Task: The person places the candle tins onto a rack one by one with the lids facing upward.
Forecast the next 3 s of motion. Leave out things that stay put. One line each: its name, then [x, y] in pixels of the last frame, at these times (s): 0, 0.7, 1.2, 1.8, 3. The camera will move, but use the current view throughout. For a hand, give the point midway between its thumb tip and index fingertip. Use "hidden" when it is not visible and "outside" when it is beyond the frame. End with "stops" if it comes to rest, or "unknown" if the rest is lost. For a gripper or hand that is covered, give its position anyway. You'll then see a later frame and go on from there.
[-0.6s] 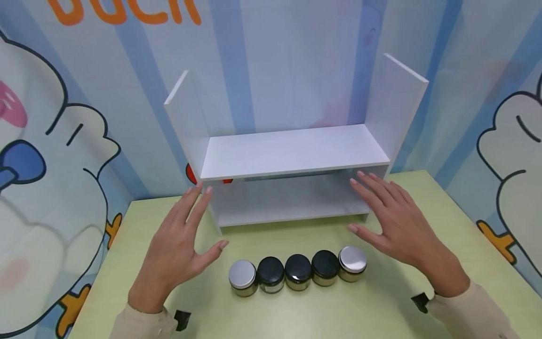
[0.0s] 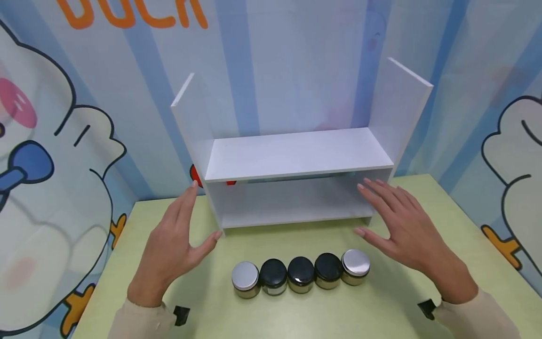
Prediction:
left hand: [211, 206] [207, 200] [204, 194] [207, 187] [211, 182]
right hand: [351, 207] [355, 211] [354, 216] [355, 218] [356, 220]

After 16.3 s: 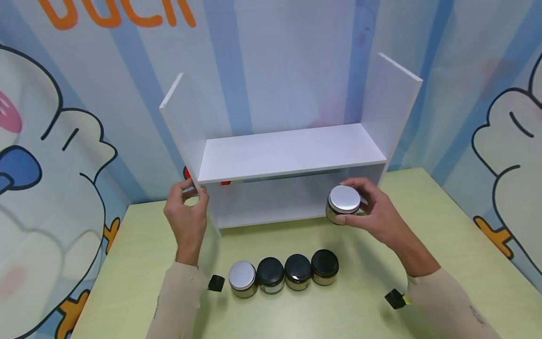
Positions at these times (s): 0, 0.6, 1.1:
candle tin with silver lid: [343, 204] [341, 199] [342, 193]

